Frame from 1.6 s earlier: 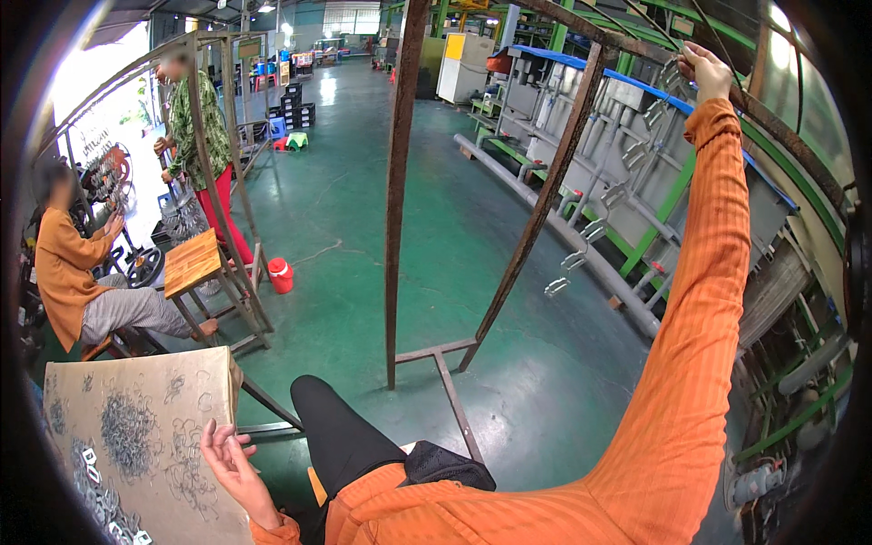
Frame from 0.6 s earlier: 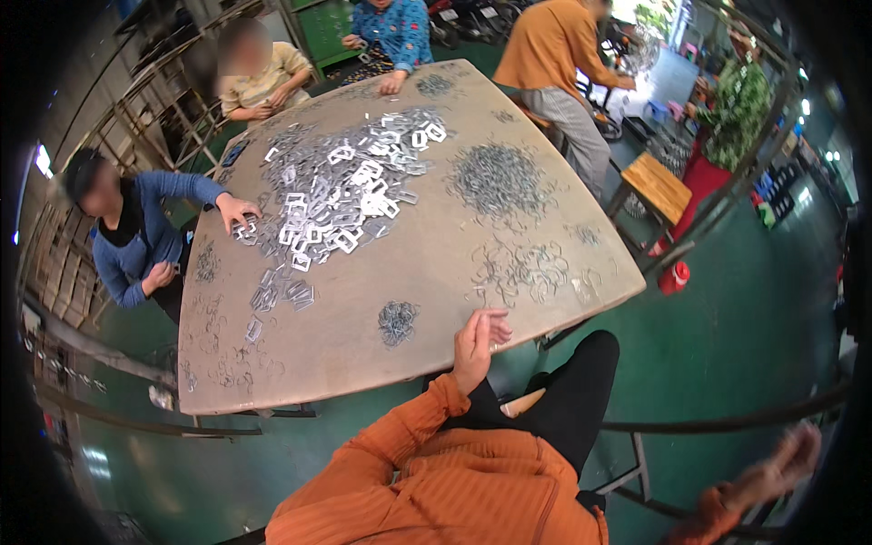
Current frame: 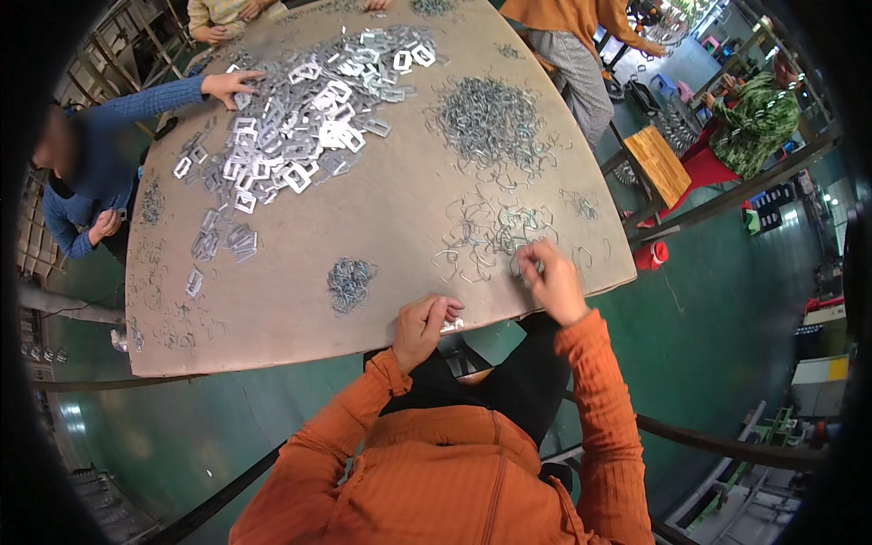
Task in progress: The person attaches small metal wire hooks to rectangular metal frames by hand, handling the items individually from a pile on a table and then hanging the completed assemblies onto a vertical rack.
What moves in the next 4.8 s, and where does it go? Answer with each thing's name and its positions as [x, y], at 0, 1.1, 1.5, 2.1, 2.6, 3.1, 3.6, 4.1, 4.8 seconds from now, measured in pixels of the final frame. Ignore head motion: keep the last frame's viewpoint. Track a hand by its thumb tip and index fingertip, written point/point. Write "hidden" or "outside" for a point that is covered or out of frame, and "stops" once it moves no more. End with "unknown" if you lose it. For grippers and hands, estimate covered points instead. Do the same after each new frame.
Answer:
metal frame and wire hook assembly: hidden hidden hidden hidden [404, 157] [425, 225] [477, 232] [459, 255] [441, 234]
rectangular metal frame: hidden hidden hidden hidden hidden hidden hidden [406, 181] [421, 208]
left hand: [442, 299]/[455, 308] [389, 177]/[381, 150] [384, 191]/[383, 169] [381, 152]/[381, 136] [400, 163]/[399, 155] [415, 235]/[412, 228] [396, 180]/[390, 171] [407, 172]/[402, 165] [417, 190]/[416, 186]
right hand: [526, 262]/[525, 255] [506, 209]/[504, 211] [503, 202]/[503, 202] [449, 220]/[450, 212] [497, 236]/[498, 232] [445, 214]/[441, 220] [483, 235]/[484, 233] [470, 249]/[473, 246] [452, 235]/[458, 234]

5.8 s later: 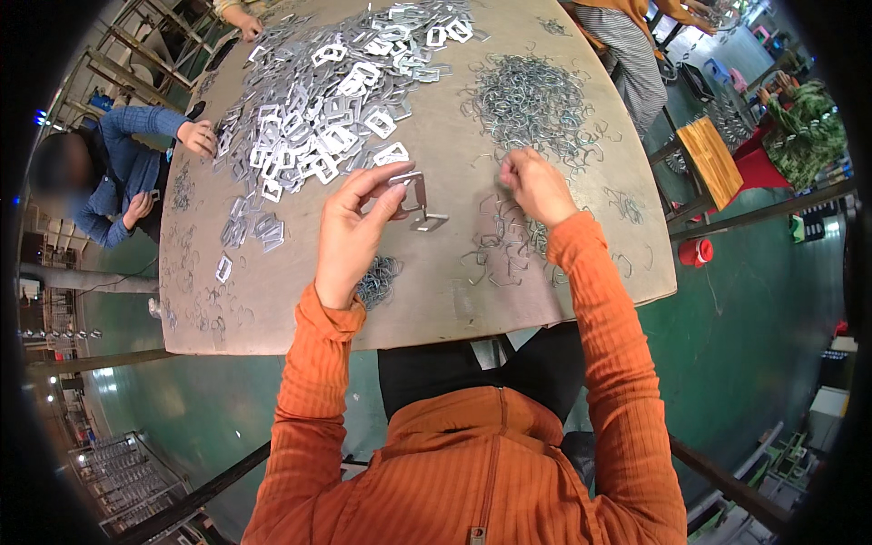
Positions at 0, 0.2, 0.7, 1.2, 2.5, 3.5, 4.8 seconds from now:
metal frame and wire hook assembly: [429, 221] [440, 212] [440, 219] [480, 215] [455, 229] [387, 242] [386, 249]
rectangular metal frame: [407, 193] [421, 195] [437, 198] [492, 202] [458, 223] [380, 238] [379, 245]
rectangular metal frame: hidden hidden [385, 159] [389, 157] [426, 199] [306, 213] [302, 226]
left hand: [401, 189]/[406, 167] [408, 197]/[408, 180] [433, 206]/[426, 196] [381, 178]/[385, 161] [403, 206]/[393, 187] [272, 223]/[267, 203] [267, 236]/[264, 217]
right hand: [505, 174]/[510, 172] [466, 177]/[471, 170] [460, 183]/[472, 176] [504, 212]/[522, 206] [482, 223]/[496, 208] [550, 199]/[547, 196] [558, 179]/[546, 168]

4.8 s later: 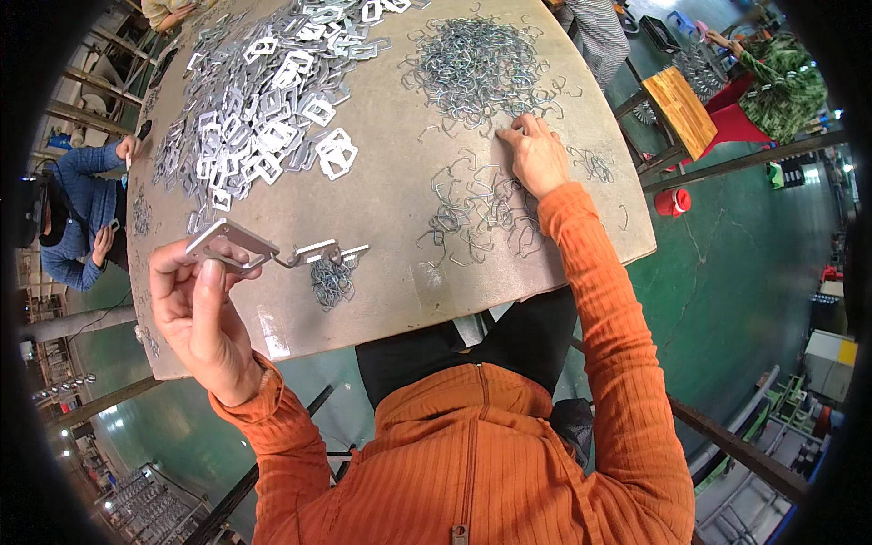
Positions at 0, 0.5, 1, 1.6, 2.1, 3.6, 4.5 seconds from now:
metal frame and wire hook assembly: [324, 253] [329, 256] [341, 254] [402, 326] [531, 373] [493, 322] [493, 318]
rectangular metal frame: [233, 247] [250, 245] [328, 217] [442, 293] [543, 368] hidden hidden
rectangular metal frame: [335, 150] [335, 150] [335, 150] [335, 150] [352, 166] [496, 342] [491, 336]
left hand: [201, 265]/[194, 246] [230, 260]/[217, 240] [327, 237]/[313, 225] [304, 169]/[303, 160] [362, 173]/[349, 158] [493, 346]/[503, 335] [487, 340]/[497, 331]
right hand: [517, 143]/[503, 133] [500, 149]/[505, 147] [343, 212]/[347, 187] [470, 314]/[478, 274] [547, 381]/[560, 376] [533, 203]/[549, 178] [546, 142]/[545, 133]

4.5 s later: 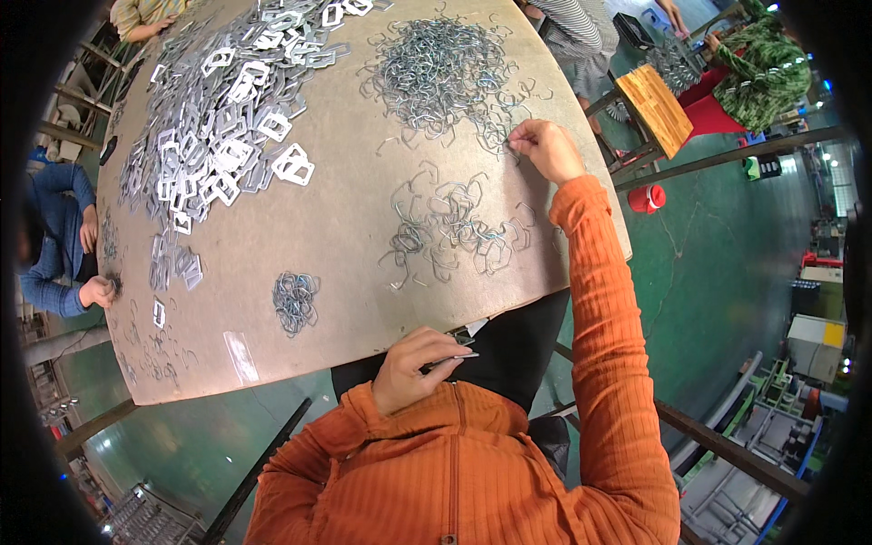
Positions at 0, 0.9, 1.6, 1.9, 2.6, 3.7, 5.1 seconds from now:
metal frame and wire hook assembly: [461, 338] [465, 362] [457, 371] [457, 370] [457, 371] hidden [447, 379]
rectangular metal frame: [459, 357] [464, 358] [471, 370] [469, 370] hidden hidden hidden
rectangular metal frame: [292, 165] [292, 165] [292, 165] [321, 205] [450, 357] [461, 363] [464, 392]
left hand: [456, 361]/[466, 352] [449, 364]/[450, 353] [388, 304]/[389, 289] [299, 165]/[310, 145] [437, 347]/[438, 322] [464, 365]/[471, 351] [408, 323]/[408, 310]
right hand: [513, 147]/[512, 138] [483, 366]/[479, 362] [486, 382]/[484, 379] [485, 380]/[484, 378] [473, 379]/[474, 377] [392, 137]/[392, 132] [489, 392]/[507, 398]

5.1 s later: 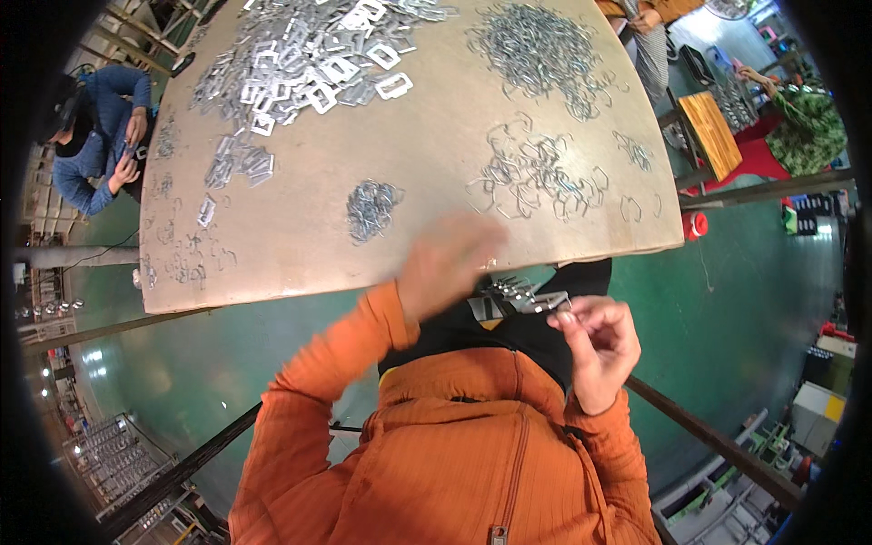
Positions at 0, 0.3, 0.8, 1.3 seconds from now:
rectangular metal frame: [394, 86] [429, 119] [510, 207] [557, 274]
left hand: [489, 240]/[492, 227] [398, 92]/[393, 77] [491, 198]/[495, 185] [533, 271]/[536, 255]
right hand: [564, 315]/[582, 321] [555, 315]/[571, 321] [551, 311]/[561, 317] [550, 309]/[564, 317]

